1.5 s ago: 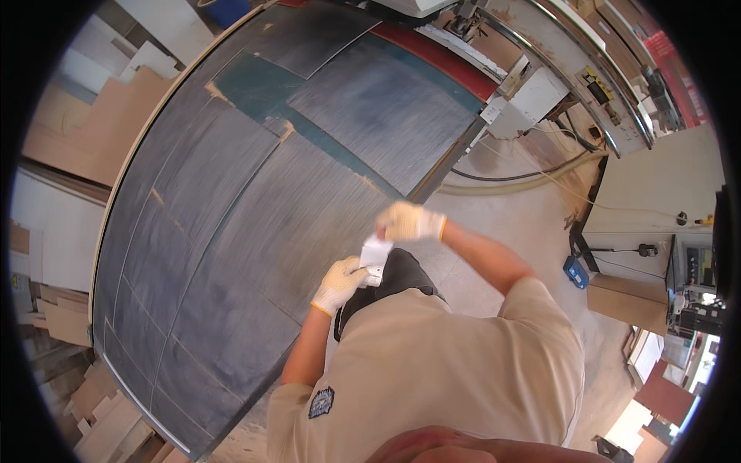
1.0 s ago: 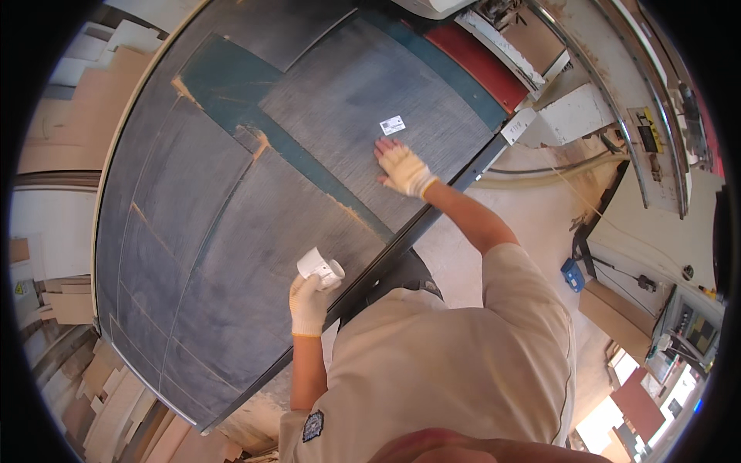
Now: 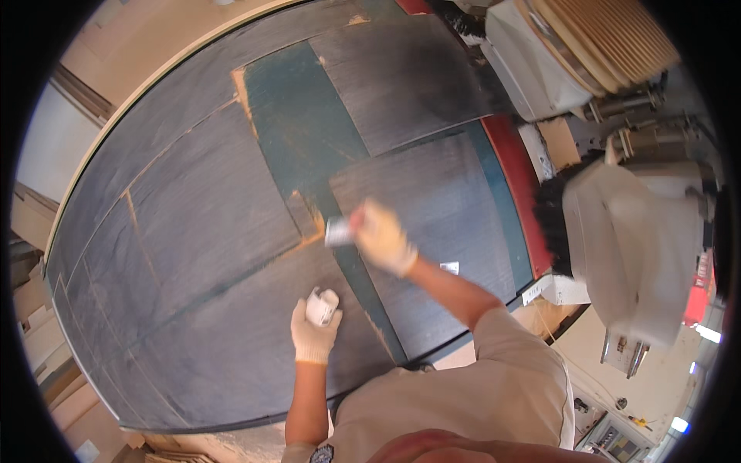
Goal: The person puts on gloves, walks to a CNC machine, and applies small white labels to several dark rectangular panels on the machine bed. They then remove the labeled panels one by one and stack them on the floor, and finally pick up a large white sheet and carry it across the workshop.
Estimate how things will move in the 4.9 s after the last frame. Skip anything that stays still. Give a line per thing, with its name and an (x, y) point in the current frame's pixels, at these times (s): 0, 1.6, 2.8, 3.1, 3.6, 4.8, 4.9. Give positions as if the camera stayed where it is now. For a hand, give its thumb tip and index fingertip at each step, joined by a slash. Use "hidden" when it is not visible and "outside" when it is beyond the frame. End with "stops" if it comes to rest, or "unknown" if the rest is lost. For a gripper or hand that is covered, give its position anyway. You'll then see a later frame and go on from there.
roll of white labels: (322, 307) (227, 413) (186, 365) (175, 387) (228, 462) (132, 452) (129, 436)
small white label: (338, 231) (401, 87) stops
small white label: hidden hidden hidden hidden (200, 462) (183, 412) (183, 412)
left hand: (304, 302)/(319, 294) (213, 417)/(219, 400) (181, 366)/(187, 354) (166, 387)/(177, 376) outside/(221, 454) (126, 440)/(130, 436) (117, 431)/(120, 426)
right hand: (357, 223)/(357, 220) (299, 339)/(301, 321) (196, 231)/(198, 198) (184, 386)/(173, 371) (206, 445)/(204, 442) (135, 462)/(132, 462) (123, 442)/(121, 441)

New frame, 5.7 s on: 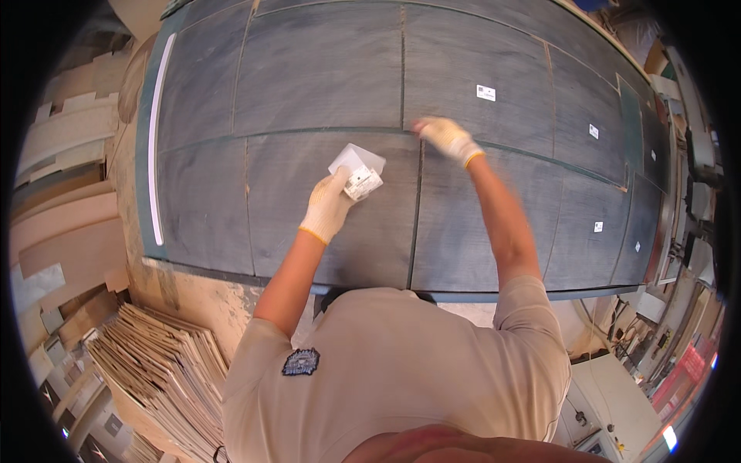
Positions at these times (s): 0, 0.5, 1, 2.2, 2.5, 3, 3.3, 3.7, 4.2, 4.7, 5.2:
roll of white labels: (360, 178) (301, 237) (223, 234) (203, 191) (186, 200) (159, 210) (159, 211) (143, 211) (157, 196) (150, 191) (146, 192)
small white label: hidden (308, 252) (349, 207) stops
small white label: hidden hidden hidden hidden hidden hidden (147, 215) (204, 192) stops
small white label: hidden hidden hidden hidden hidden hidden hidden hidden (114, 199) (173, 100) (165, 121)
left hand: (345, 171)/(358, 168) (285, 227)/(299, 223) (210, 236)/(221, 222) (195, 188)/(205, 185) (178, 192)/(192, 189) (155, 202)/(162, 202) (158, 212)/(159, 203) (143, 212)/(142, 203) (155, 189)/(164, 187) (146, 195)/(151, 187) (138, 204)/(145, 190)
right hand: (417, 128)/(415, 124) (317, 255)/(318, 252) (287, 235)/(292, 224) (244, 143)/(251, 139) (182, 195)/(180, 188) (155, 210)/(155, 202) (163, 215)/(164, 211) (206, 209)/(204, 188) (154, 196)/(152, 189) (210, 89)/(223, 77) (153, 175)/(158, 179)

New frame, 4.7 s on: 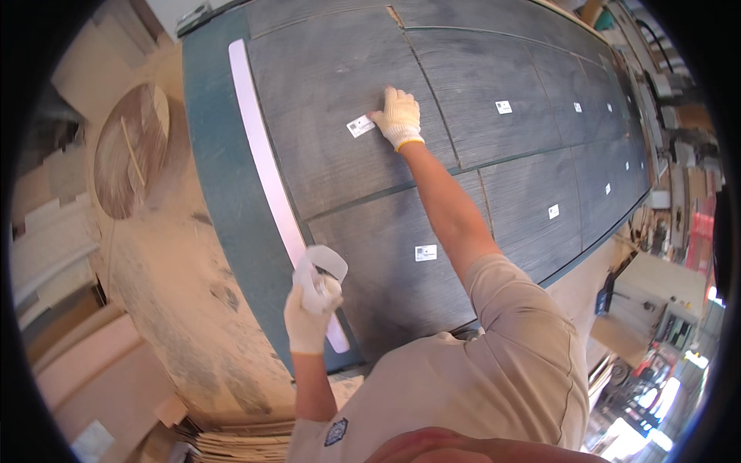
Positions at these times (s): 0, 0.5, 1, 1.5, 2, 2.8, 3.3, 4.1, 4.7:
roll of white labels: (321, 287) (380, 288) (580, 315) (607, 324) (621, 329) (647, 314) (674, 314) (663, 324) (663, 324)
small white label: (360, 125) (429, 152) hidden hidden hidden hidden hidden hidden hidden
left hand: (331, 295)/(318, 281) (371, 308)/(372, 280) (572, 305)/(572, 301) (588, 303)/(586, 306) (619, 324)/(615, 327) (645, 309)/(643, 310) (673, 308)/(674, 306) (661, 315)/(664, 313) (661, 315)/(663, 313)
right hand: (364, 118)/(378, 103) (347, 255)/(335, 262) (585, 331)/(578, 320) (588, 313)/(590, 311) (615, 326)/(615, 326) (638, 320)/(639, 320) (635, 347)/(635, 346) (649, 343)/(652, 342) (649, 343)/(652, 342)

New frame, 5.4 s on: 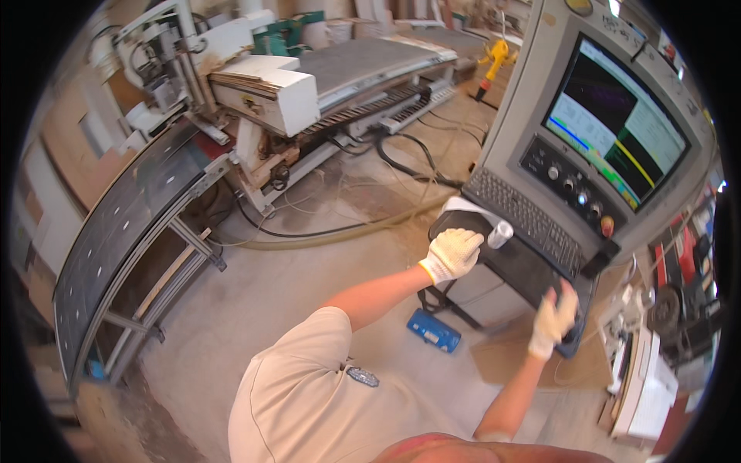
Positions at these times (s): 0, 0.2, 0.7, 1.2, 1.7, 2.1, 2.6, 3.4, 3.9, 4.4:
blue computer mouse: (572, 331) (572, 331) (572, 311) stops
left hand: (472, 250)/(475, 242) (460, 264)/(466, 256) (447, 261)/(460, 251) (441, 255)/(454, 246) (439, 253)/(451, 244) (440, 252)/(452, 244) (441, 256)/(454, 245) stops
right hand: (552, 292)/(565, 280) (548, 283)/(559, 274) (567, 316)/(582, 309) (558, 318)/(567, 306) (558, 319)/(566, 306) (558, 319)/(566, 306) (559, 318)/(574, 299) (556, 316)/(565, 301) stops

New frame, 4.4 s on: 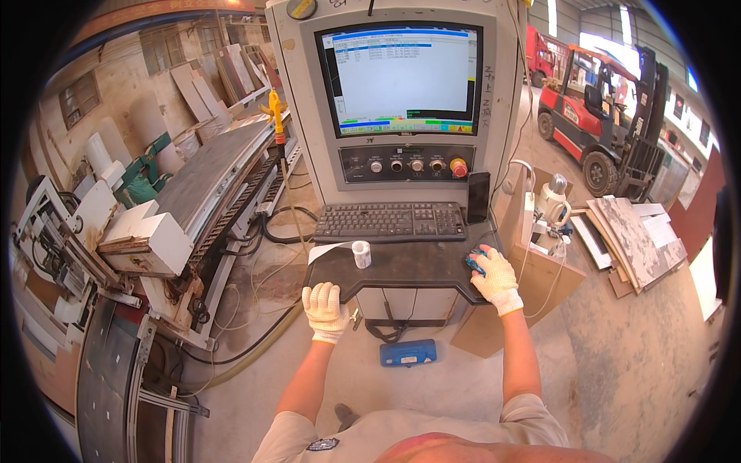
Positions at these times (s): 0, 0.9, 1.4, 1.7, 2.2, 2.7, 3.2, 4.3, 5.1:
roll of white labels: (361, 253) (361, 253) (361, 253) (360, 243) (287, 388) (171, 431) (166, 394) hidden hidden
dark rectangular panel: (116, 338) (116, 338) (116, 338) (116, 338) (116, 338) (116, 338) (116, 338) (116, 338) (113, 362)
blue computer mouse: (476, 262) (481, 262) (481, 261) (484, 260) (478, 279) (478, 279) (478, 279) hidden hidden
left hand: (338, 303)/(337, 287) (334, 303)/(334, 288) (350, 293)/(333, 276) (376, 254)/(357, 246) (306, 390)/(306, 378) (184, 435)/(181, 424) (181, 400)/(186, 397) (181, 460)/outside (128, 391)/(131, 400)
right hand: (476, 276)/(473, 258) (477, 274)/(477, 258) (477, 275)/(478, 254) (485, 267)/(497, 243) (319, 402)/(320, 395) (180, 417)/(185, 415) (180, 409)/(178, 401) (215, 423)/(222, 422) (143, 347)/(147, 339)

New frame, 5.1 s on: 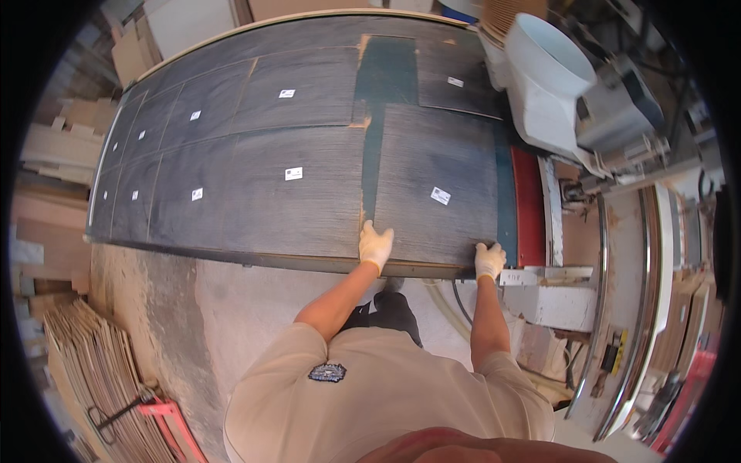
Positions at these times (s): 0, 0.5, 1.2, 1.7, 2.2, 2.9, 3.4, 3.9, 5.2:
dark rectangular panel: (437, 185) (358, 183) (307, 190) (273, 189) (273, 194) (226, 206) (213, 432) outside outside
small white label: (440, 196) (371, 187) (325, 191) (299, 192) (293, 188) (225, 191) (208, 428) outside outside
left hand: (389, 231)/(370, 223) (309, 225)/(309, 234) (237, 216)/(227, 208) (232, 238)/(219, 233) (229, 230)/(222, 232) (252, 352)/(256, 351) (337, 427)/(343, 421) (384, 401)/(385, 401) (259, 423)/(260, 420)
right hand: (480, 245)/(494, 247) (446, 224)/(447, 236) (382, 200)/(401, 201) (372, 209)/(389, 215) (374, 197)/(372, 201) (233, 228)/(238, 214) (200, 409)/(201, 401) outside/(304, 461) (254, 289)/(250, 284)

